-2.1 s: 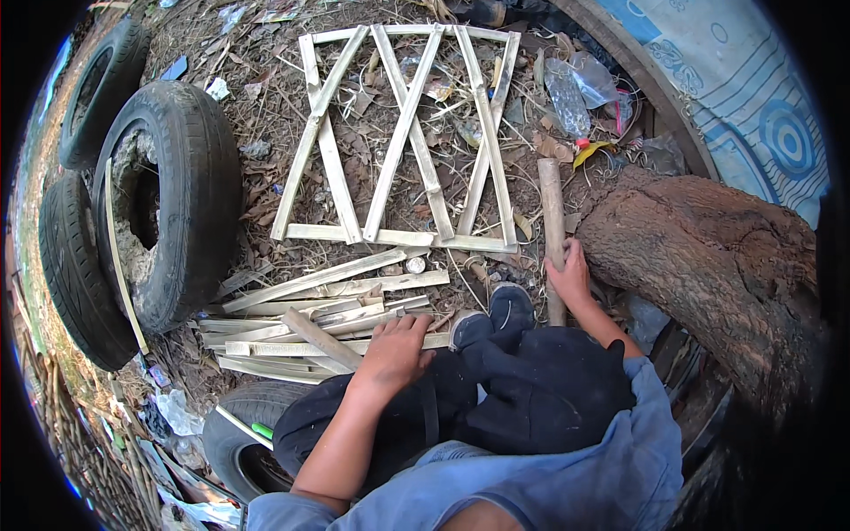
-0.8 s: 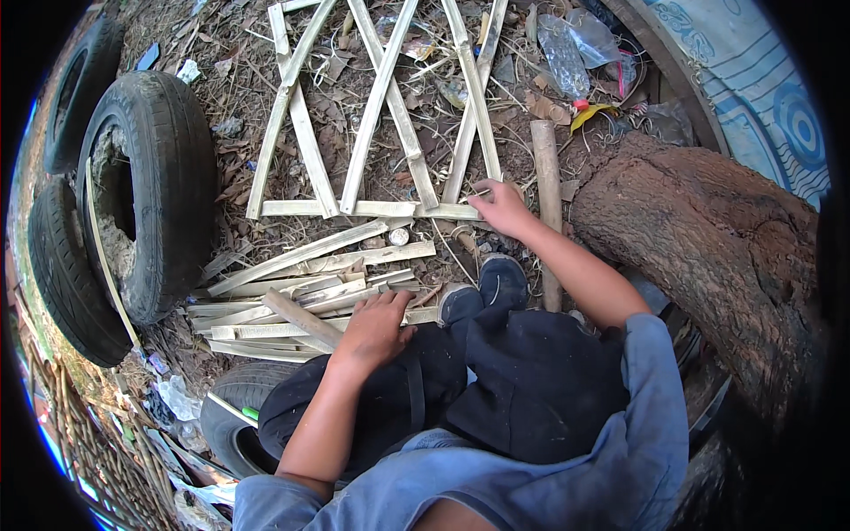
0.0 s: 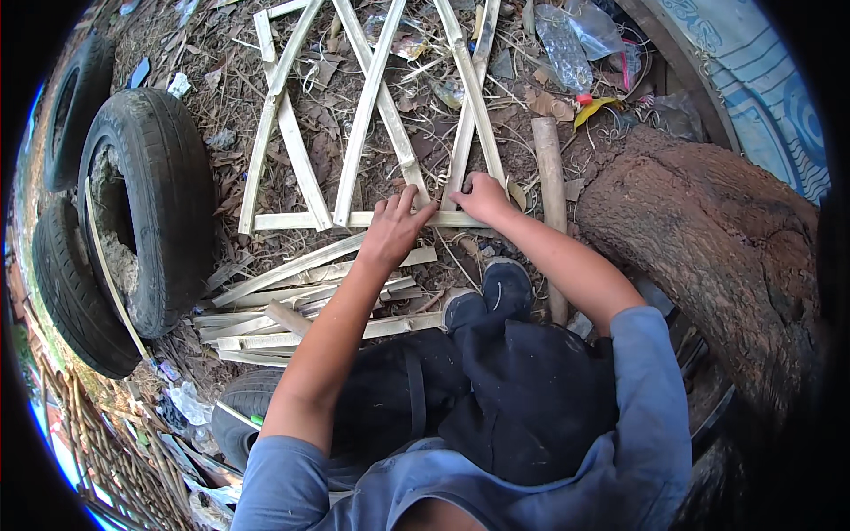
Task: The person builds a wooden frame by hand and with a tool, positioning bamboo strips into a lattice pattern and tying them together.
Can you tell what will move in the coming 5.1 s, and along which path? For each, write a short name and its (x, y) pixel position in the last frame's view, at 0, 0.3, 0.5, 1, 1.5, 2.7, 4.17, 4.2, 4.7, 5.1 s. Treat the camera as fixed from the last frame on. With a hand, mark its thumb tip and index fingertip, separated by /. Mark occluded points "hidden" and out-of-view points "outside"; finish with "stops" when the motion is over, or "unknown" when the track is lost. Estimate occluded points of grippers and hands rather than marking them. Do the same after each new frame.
left hand: (414, 224)/(432, 203) (415, 227)/(432, 210) (409, 226)/(428, 214) (396, 224)/(421, 203) (383, 226)/(411, 205) (406, 211)/(427, 189) (439, 317)/(433, 291) (452, 299)/(449, 282) (483, 212)/(481, 214) (499, 215)/(476, 210)
right hand: (452, 194)/(466, 194) (450, 189)/(460, 191) (452, 187)/(459, 191) (473, 187)/(480, 189) (500, 189)/(507, 184) (470, 197)/(471, 179) (495, 204)/(504, 197) (499, 205)/(509, 200) (500, 208)/(506, 206) (503, 210)/(508, 211)

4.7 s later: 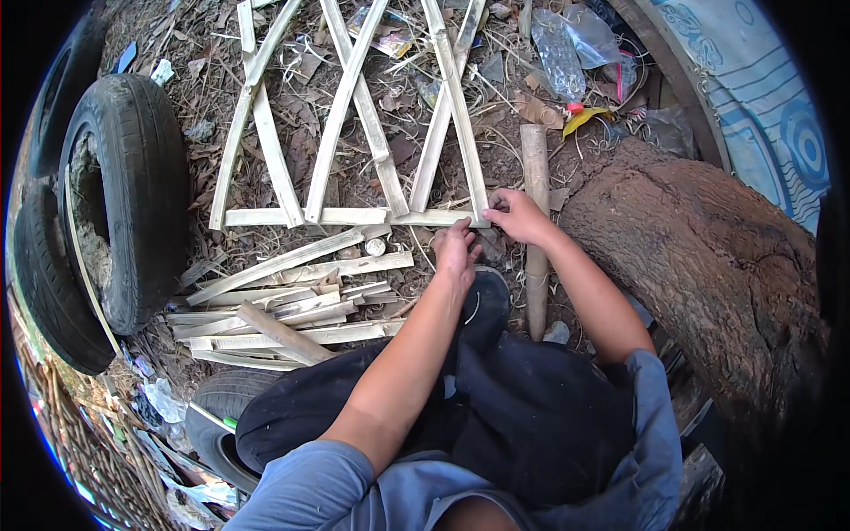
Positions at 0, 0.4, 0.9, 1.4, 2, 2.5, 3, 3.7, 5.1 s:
left hand: (465, 217)/(462, 219) (482, 222)/(458, 215) (477, 220)/(460, 215) (474, 219)/(460, 219) (444, 319)/(428, 285) (374, 358)/(361, 321) (381, 359)/(370, 324) (397, 377)/(389, 338) (170, 149)/(149, 130)
right hand: (482, 215)/(488, 212) (486, 217)/(490, 218) (485, 220)/(488, 221) (482, 220)/(484, 224) (479, 219)/(481, 221) (477, 221)/(490, 216) (475, 212)/(489, 185) (469, 242)/(477, 213) outside

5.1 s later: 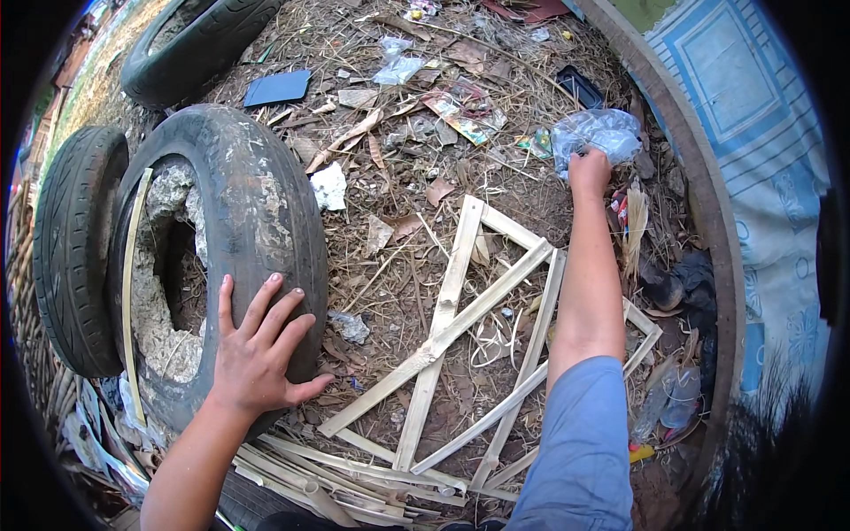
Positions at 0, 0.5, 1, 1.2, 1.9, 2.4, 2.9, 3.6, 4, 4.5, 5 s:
small metal nails: hidden (595, 149) (525, 191) (476, 220) (401, 308) hidden hidden hidden outside outside (452, 528)
left hand: (327, 375)/(302, 324) (327, 369)/(307, 323) (321, 360)/(306, 317) (319, 354)/(303, 314) (313, 336)/(292, 291) outside/(383, 516) outside/(420, 524) outside outside outside outside/(450, 528)
right hand: (573, 154)/(583, 150) (584, 149)/(587, 148) (604, 135)/(600, 133) (487, 224)/(481, 220) (394, 298)/(395, 293) (313, 473)/(315, 464) outside (553, 525)/(554, 523) outside outside (485, 503)/(495, 492)

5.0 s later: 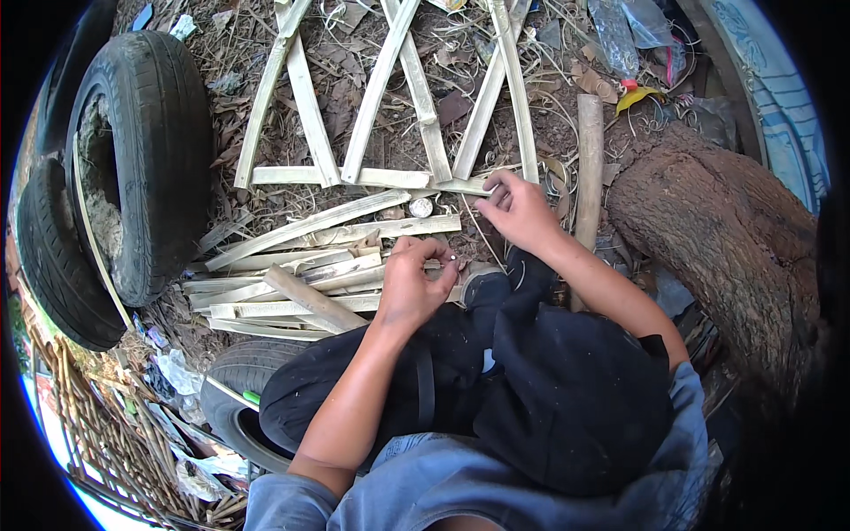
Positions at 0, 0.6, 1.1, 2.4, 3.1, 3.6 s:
right hand: (479, 207)/(487, 191) (474, 167)/(479, 172) (474, 172)/(478, 178) (500, 239)/(502, 237) (512, 231)/(514, 229) (539, 201)/(541, 193)

